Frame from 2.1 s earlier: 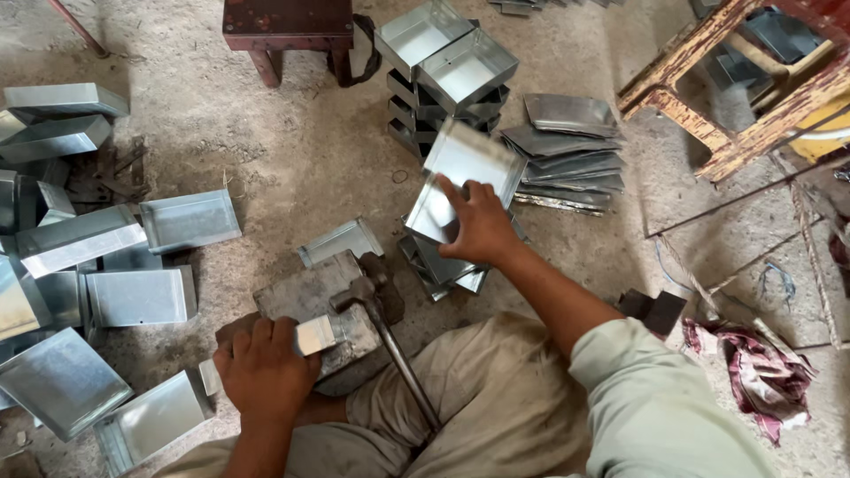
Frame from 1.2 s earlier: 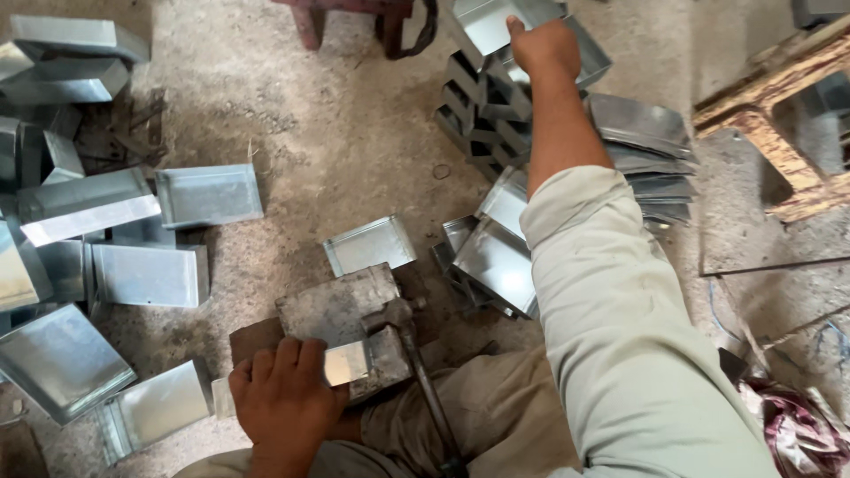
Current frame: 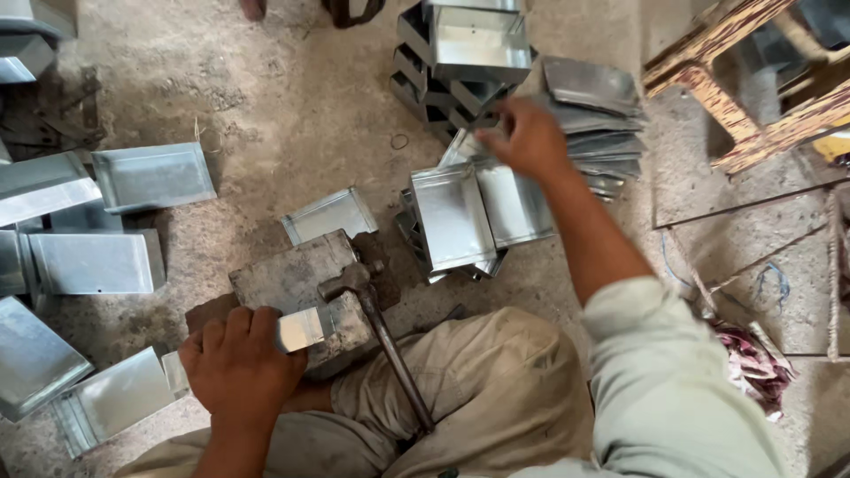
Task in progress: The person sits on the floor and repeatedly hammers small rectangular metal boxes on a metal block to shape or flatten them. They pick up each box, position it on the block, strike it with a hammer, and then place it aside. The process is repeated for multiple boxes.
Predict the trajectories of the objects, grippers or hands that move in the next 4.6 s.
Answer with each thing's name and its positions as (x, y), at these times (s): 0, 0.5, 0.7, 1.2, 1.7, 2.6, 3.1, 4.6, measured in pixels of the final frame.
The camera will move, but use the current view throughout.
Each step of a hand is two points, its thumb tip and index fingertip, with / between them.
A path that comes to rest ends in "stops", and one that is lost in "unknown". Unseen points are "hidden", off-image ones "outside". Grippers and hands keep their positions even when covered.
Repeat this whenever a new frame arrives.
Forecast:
ball-peen hammer: (379, 323) (379, 323) (379, 323) (379, 323) (379, 323) (379, 323) (379, 323) (399, 309)
rectangular sheet-metal box: (276, 339) (283, 337) (286, 332) (279, 332) (282, 334) (280, 322) (301, 320) (316, 310)
rectangular sheet-metal box with hole: (481, 42) (462, 33) (463, 32) (484, 66) (453, 43) (465, 196) (495, 208) (495, 208)
rectangular sheet-metal box: (475, 3) (475, 3) (475, 3) (475, 3) (482, 11) (527, 165) (568, 177) (568, 177)
pair of sheet-metal boxes: (481, 212) (481, 212) (481, 212) (483, 178) (514, 257) (514, 257) (514, 257) hidden
left hand: (286, 327)/(273, 322) (289, 343)/(278, 315) (291, 337)/(279, 317) (296, 332)/(278, 314) (295, 336)/(278, 312) (298, 330)/(274, 307) (304, 330)/(292, 303) (309, 299)/(311, 288)
right hand: (484, 141)/(502, 120) (473, 75)/outside (472, 81)/outside (451, 267)/(456, 170) (446, 24)/(475, 50) (502, 205)/(516, 209) (405, 327)/(415, 307) (414, 326)/(402, 282)

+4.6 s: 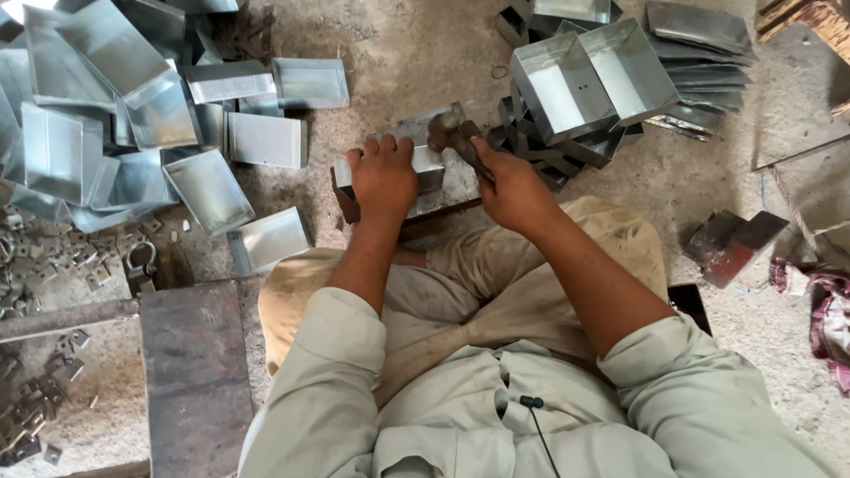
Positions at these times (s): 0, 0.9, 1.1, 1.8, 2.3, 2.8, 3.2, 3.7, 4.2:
ball-peen hammer: (471, 153) (417, 110) (448, 57) (512, 176) (489, 167) (536, 127) (467, 142) (554, 121) (472, 157)
rectangular sheet-metal box: (405, 170) (430, 150) (444, 148) (408, 183) (402, 170) (380, 199) (384, 200) (387, 136) (386, 132)
left hand: (402, 158)/(404, 152) (415, 155)/(401, 145) (413, 152)/(403, 146) (386, 155)/(387, 154) (407, 221)/(376, 140) (380, 175)/(357, 160) (385, 178)/(358, 162) (427, 187)/(351, 110) (418, 184)/(344, 106)
right hand: (481, 173)/(476, 131) (440, 149)/(422, 100) (469, 115)/(468, 56) (505, 198)/(501, 183) (495, 205)/(500, 168) (507, 154)/(513, 151) (475, 187)/(478, 143) (544, 167)/(581, 114) (481, 197)/(487, 156)

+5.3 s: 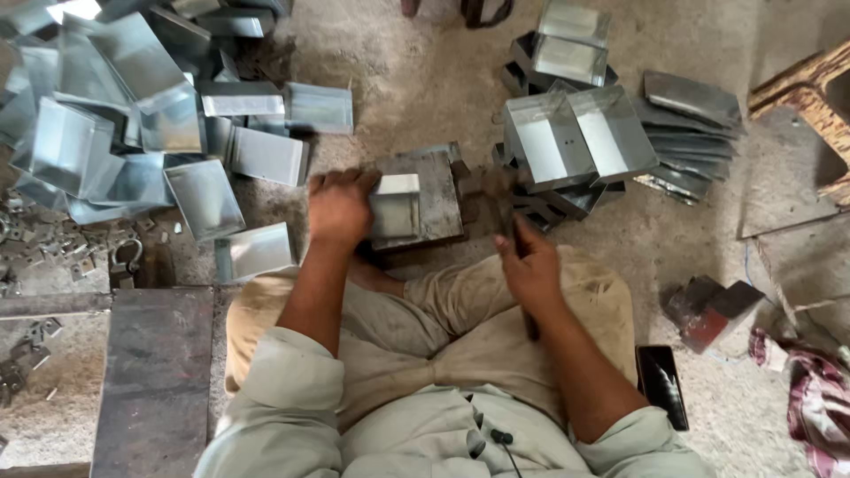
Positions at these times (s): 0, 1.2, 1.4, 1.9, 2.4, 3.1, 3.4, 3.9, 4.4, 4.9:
ball-peen hammer: (505, 212) (522, 148) (638, 86) (480, 121) (466, 172) (494, 196) (491, 198) (460, 205) (461, 227) (456, 226)
rectangular sheet-metal box: (388, 203) (432, 184) (437, 183) (428, 187) (395, 192) (394, 207) (378, 239) (376, 239) (345, 188) (166, 98)
left hand: (361, 194)/(374, 176) (382, 193)/(383, 171) (396, 183)/(393, 179) (385, 188)/(384, 173) (373, 185)/(368, 179) (373, 192)/(362, 183) (369, 226)/(352, 222) (364, 223)/(346, 221) (308, 210)/(318, 173) (230, 99)/(255, 103)
right hand: (499, 237)/(509, 213) (519, 196)/(534, 171) (575, 149)/(613, 97) (484, 176)/(499, 148) (494, 199)/(499, 158) (491, 229)/(500, 195) (488, 225)/(499, 191) (463, 235)/(468, 206) (454, 251)/(461, 228) (448, 252)/(455, 227)

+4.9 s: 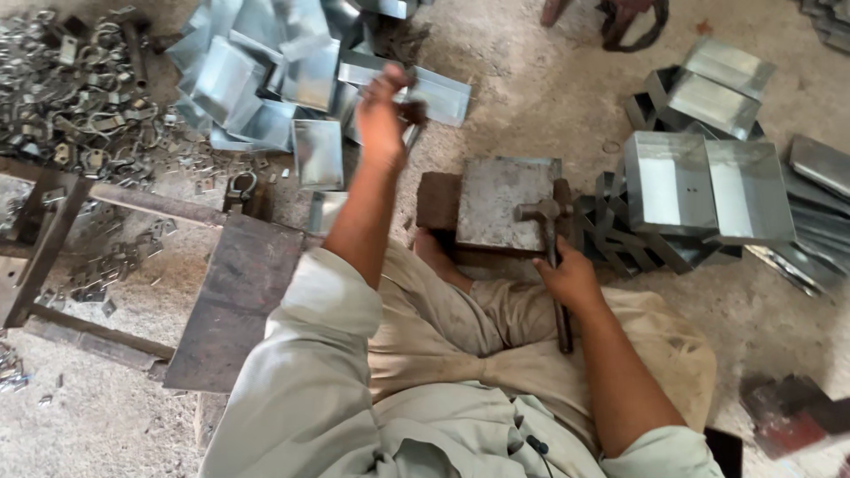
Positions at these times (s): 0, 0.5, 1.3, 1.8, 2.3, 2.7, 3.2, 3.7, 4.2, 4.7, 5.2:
ball-peen hammer: (550, 239) (548, 222) (562, 231) (626, 207) (588, 198) (586, 212) (610, 215) (597, 205) (564, 226) (582, 231) (576, 227)
rectangular sheet-metal box with hole: (671, 183) (679, 165) (486, 194) (521, 187) (521, 188) (515, 192) (509, 194) (487, 211) (482, 208) (486, 202) (478, 207)
left hand: (387, 73)/(404, 81) (638, 245)/(656, 201) (529, 214)/(521, 204) (497, 180)/(510, 173) (499, 181)/(513, 174) (496, 189)/(512, 180) (494, 240)/(510, 162) (490, 205)/(472, 171) (489, 201)/(469, 167) (515, 193)/(479, 162) (450, 195)/(446, 182)
right hand: (535, 262)/(548, 240) (530, 251)/(547, 222) (554, 245)/(559, 232) (614, 240)/(643, 209) (586, 230)/(605, 192) (585, 244)/(599, 212) (602, 246)/(622, 217) (584, 235)/(598, 216) (557, 249)/(573, 220) (574, 247)/(570, 242) (571, 248)/(567, 246)

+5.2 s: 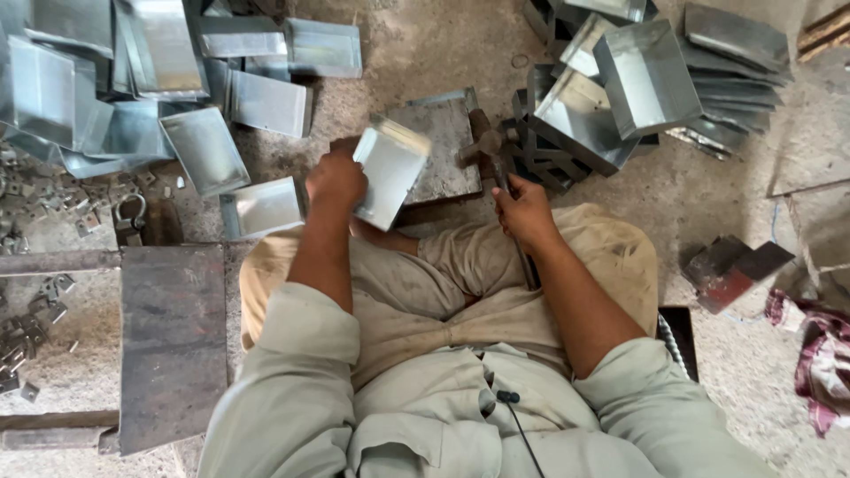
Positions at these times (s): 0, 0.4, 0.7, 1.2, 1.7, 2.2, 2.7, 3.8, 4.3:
ball-peen hammer: (494, 166) (622, 104) (533, 122) (489, 139) (728, 45) (468, 97) (520, 173) (752, 230) (501, 136)
rectangular sheet-metal box with hole: (388, 173) (407, 164) (416, 156) (414, 156) (449, 143) (444, 137) (415, 166) (419, 122) (426, 115)
left hand: (357, 165)/(351, 150) (387, 161)/(392, 137) (396, 157)/(404, 135) (391, 157)/(398, 134) (412, 147)/(410, 131) (407, 143)/(401, 129) (415, 146)/(401, 125) (436, 183)/(366, 92) (441, 173)/(383, 87)
right hand: (494, 190)/(491, 188) (594, 157)/(619, 126) (525, 157)/(537, 124) (493, 176)/(505, 138) (658, 105)/(687, 57) (482, 155)/(494, 110) (518, 204)/(519, 185) outside/(797, 214) (507, 178)/(524, 132)

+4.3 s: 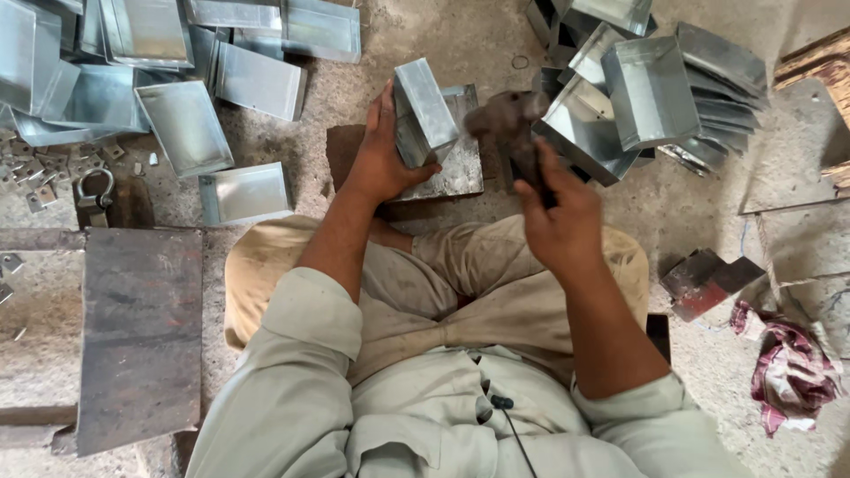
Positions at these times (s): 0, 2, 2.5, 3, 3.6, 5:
ball-peen hammer: (518, 139) (468, 196) (468, 196) (468, 196) (469, 158) (737, 47)
rectangular sheet-metal box with hole: (425, 112) hidden outside stops
rectangular sheet-metal box: (649, 90) (649, 90) (638, 103) (515, 116) (376, 119) (444, 134)
left hand: (439, 172)/(386, 80) outside (362, 142)/(354, 135) (397, 151)/(399, 143) (350, 128)/(351, 94) (414, 137)/(405, 124)
right hand: (516, 181)/(537, 137) (493, 174)/(507, 150) (598, 150)/(628, 132) (529, 165)/(534, 162) (471, 184)/(483, 157) (664, 107)/(693, 67)

